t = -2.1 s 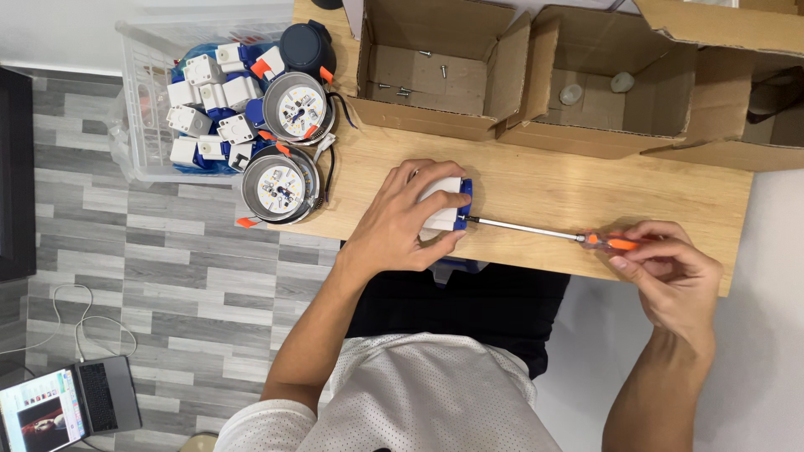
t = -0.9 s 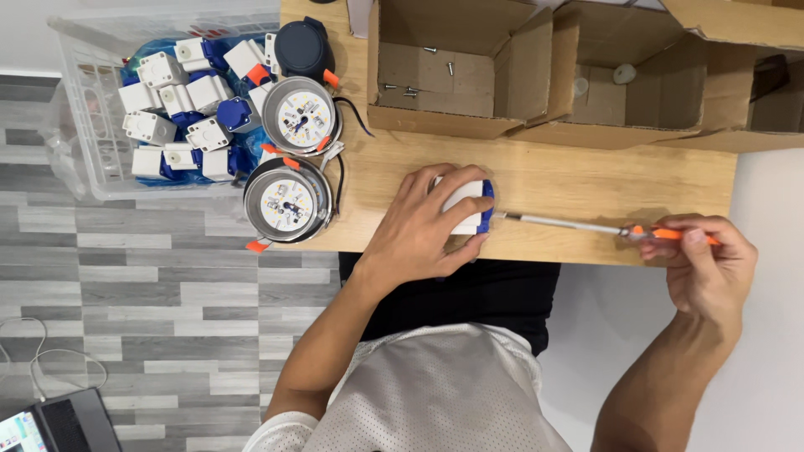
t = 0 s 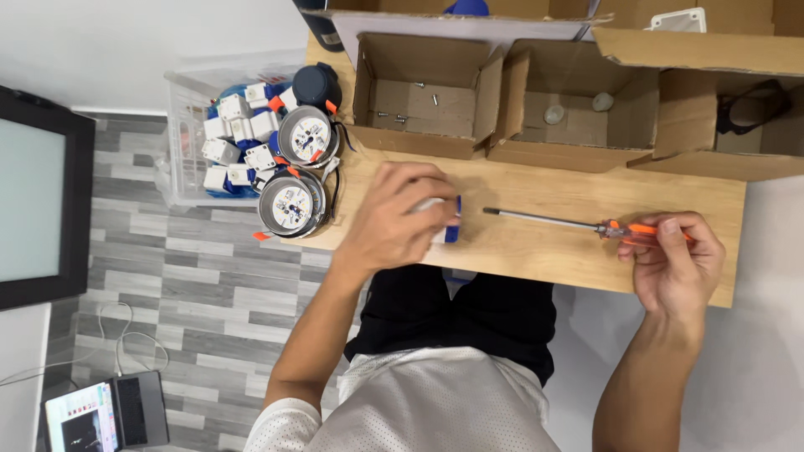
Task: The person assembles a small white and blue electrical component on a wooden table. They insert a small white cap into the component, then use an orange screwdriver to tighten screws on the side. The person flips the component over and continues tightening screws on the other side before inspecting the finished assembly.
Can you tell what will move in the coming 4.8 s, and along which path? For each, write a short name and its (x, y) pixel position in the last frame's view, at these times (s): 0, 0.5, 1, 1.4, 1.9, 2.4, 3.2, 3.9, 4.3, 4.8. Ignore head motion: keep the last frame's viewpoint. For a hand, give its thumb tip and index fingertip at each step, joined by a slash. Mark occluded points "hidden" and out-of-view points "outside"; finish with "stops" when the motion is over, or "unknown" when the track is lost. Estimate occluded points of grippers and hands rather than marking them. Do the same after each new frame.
orange-handled screwdriver: (597, 227) (587, 227) (589, 216) (588, 218) (583, 223) (584, 229) stops
white socket housing: (430, 218) (427, 217) (427, 217) (433, 217) (444, 205) (445, 206) (438, 205) stops
blue socket cover with black core: (454, 220) (454, 220) (454, 220) (458, 217) (470, 204) stops
left hand: (452, 216)/(453, 211) (422, 109)/(396, 133) (447, 230)/(443, 173) (457, 248)/(455, 193) (465, 228)/(470, 198) (464, 221)/(480, 202) (461, 219)/(472, 201) stops
right hand: (667, 220)/(655, 234) (651, 221)/(643, 229) (654, 215)/(639, 220) (657, 217)/(641, 220) (651, 222)/(635, 223) (650, 223)/(642, 231) (625, 238)/(621, 228) (641, 219)/(623, 234) (625, 255)/(650, 238) (645, 222)/(645, 214)

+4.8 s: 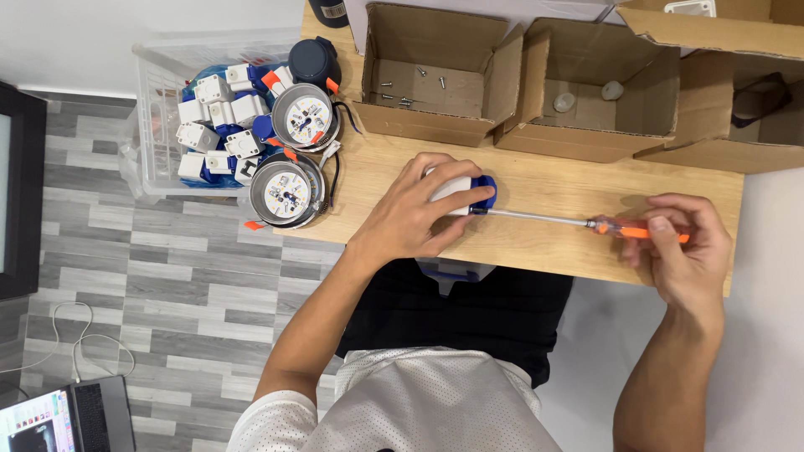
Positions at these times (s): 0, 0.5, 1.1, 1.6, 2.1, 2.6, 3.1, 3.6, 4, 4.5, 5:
orange-handled screwdriver: (588, 223) (588, 223) (591, 221) (587, 230) (589, 224) (597, 224) (592, 226) (590, 229) (592, 230) (593, 232) (628, 219)
small silver screw: hidden hidden hidden hidden hidden hidden hidden hidden (473, 212) (475, 212) (508, 181)
right hand: (655, 216)/(653, 207) (639, 242)/(646, 215) (639, 244)/(664, 232) (646, 224)/(635, 226) (659, 230)/(645, 211) (649, 245)/(665, 230) (655, 213)/(649, 236) (653, 246)/(639, 213) (639, 257)/(652, 250) (650, 235)/(640, 229) (690, 221)/(679, 223)

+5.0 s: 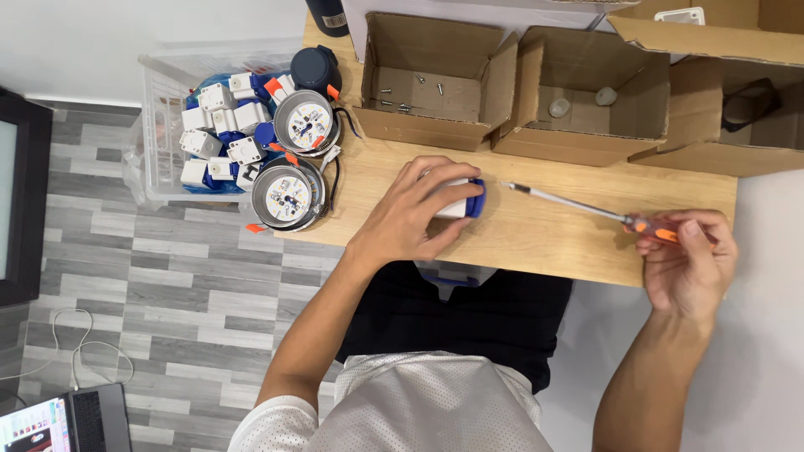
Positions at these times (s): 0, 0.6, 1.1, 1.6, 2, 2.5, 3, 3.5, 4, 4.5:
orange-handled screwdriver: (624, 220) (584, 215) (585, 216) (582, 216) (581, 215) (586, 214) (585, 217) (583, 222) stops
small silver screw: (506, 185) (456, 192) (430, 197) (431, 94) (456, 122) (456, 122) hidden hidden hidden hidden
left hand: (467, 212)/(478, 191) (456, 195)/(458, 186) (424, 193)/(419, 206) (421, 103)/(425, 84) (452, 184)/(449, 146) (479, 233)/(474, 184) (467, 214)/(470, 190) (469, 210)/(472, 189) (467, 210)/(474, 194) (462, 211)/(477, 194)
right hand: (684, 221)/(674, 224) (645, 215)/(640, 217) (647, 216)/(641, 219) (643, 218)/(638, 220) (643, 218)/(638, 219) (648, 216)/(641, 219) (643, 217)/(643, 222) (638, 221)/(645, 223) (633, 219)/(640, 224) (635, 214)/(640, 221)

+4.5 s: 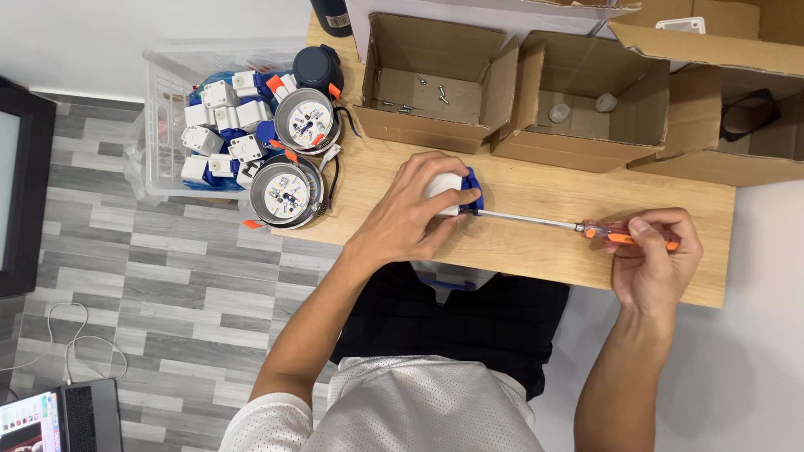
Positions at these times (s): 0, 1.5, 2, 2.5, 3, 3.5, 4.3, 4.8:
right hand: (632, 221)/(638, 227) (620, 233)/(616, 247) (616, 234)/(598, 261) (611, 248)/(621, 220) (620, 233)/(611, 230) (613, 250)/(617, 214) (613, 246)/(631, 212) (620, 246)/(634, 226)

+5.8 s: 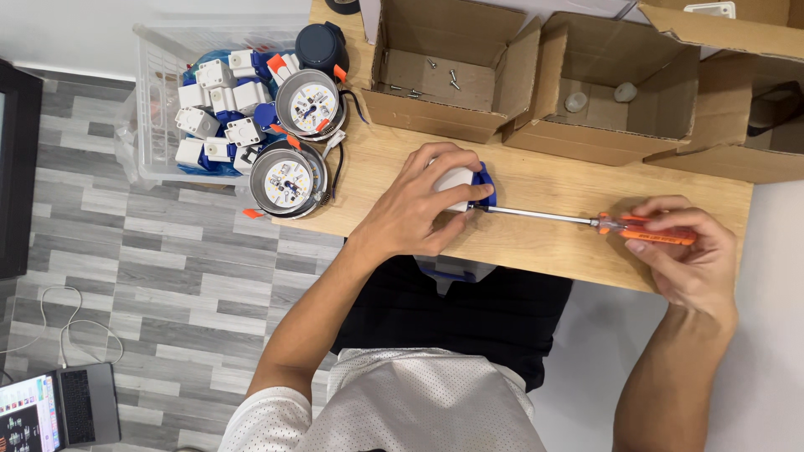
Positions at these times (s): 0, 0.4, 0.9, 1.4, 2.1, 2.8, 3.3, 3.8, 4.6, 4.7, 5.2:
orange-handled screwdriver: (592, 222) (589, 226) (590, 224) (591, 226) (590, 228) (587, 228) (592, 229) (617, 236) (611, 226) (609, 224) (601, 212)
left hand: (463, 209)/(489, 192) (469, 208)/(489, 191) (465, 208)/(487, 192) (465, 207)/(488, 191) (466, 208)/(488, 191) (464, 208)/(488, 190) (465, 210)/(488, 193) (464, 210)/(486, 194) (463, 207)/(466, 210) (465, 206)/(464, 211) (480, 214)/(481, 215)
right hand: (632, 247)/(651, 230) (648, 216)/(627, 227) (635, 253)/(657, 227) (640, 238)/(646, 223) (664, 214)/(632, 240) (649, 211)/(619, 225) (645, 252)/(653, 224) (679, 248)/(675, 238) (678, 234)/(670, 230) (675, 233)/(667, 229) (663, 228)/(661, 225)

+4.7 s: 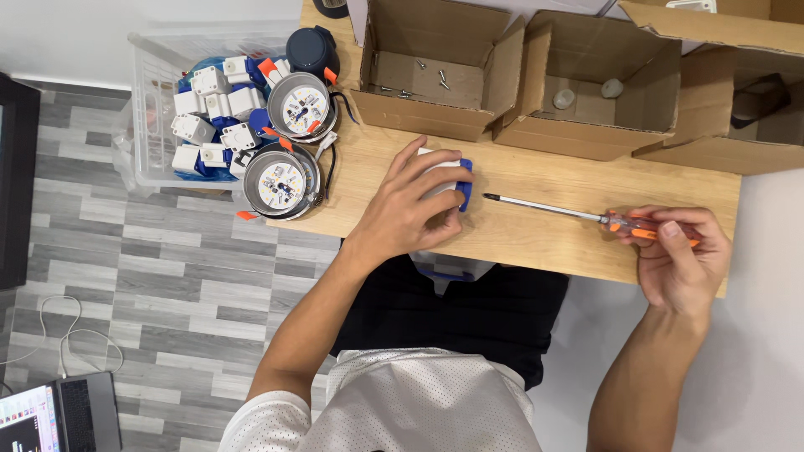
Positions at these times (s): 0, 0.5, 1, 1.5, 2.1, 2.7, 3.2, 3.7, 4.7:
orange-handled screwdriver: (601, 218) (592, 206) (583, 202) (556, 207) (556, 199) stops
white socket housing: (438, 180) (445, 183) (445, 183) (442, 185) (443, 184) (421, 179) stops
blue socket cover with black core: (465, 185) (471, 188) (471, 188) (469, 190) (469, 187) (488, 206) (497, 214) (495, 218) (492, 226)
black square gasket: hidden hidden hidden hidden hidden (487, 206) (496, 216) (495, 222) outside
small silver screw: (459, 212) (472, 211) (465, 81) hidden hidden hidden hidden hidden hidden
left hand: (456, 202)/(456, 207) (471, 210)/(472, 211) (457, 85)/(468, 74) (455, 195)/(456, 163) (448, 196)/(458, 161) (424, 191)/(431, 154) (473, 195)/(479, 180) (497, 197)/(495, 195) (795, 133)/outside
right hand: (665, 224)/(658, 221) (653, 220)/(651, 217) (635, 221)/(640, 215) (586, 235)/(590, 233) (471, 232)/(481, 169) (476, 232)/(496, 173) (485, 236)/(508, 181) (485, 237)/(516, 180) (490, 241)/(510, 213)

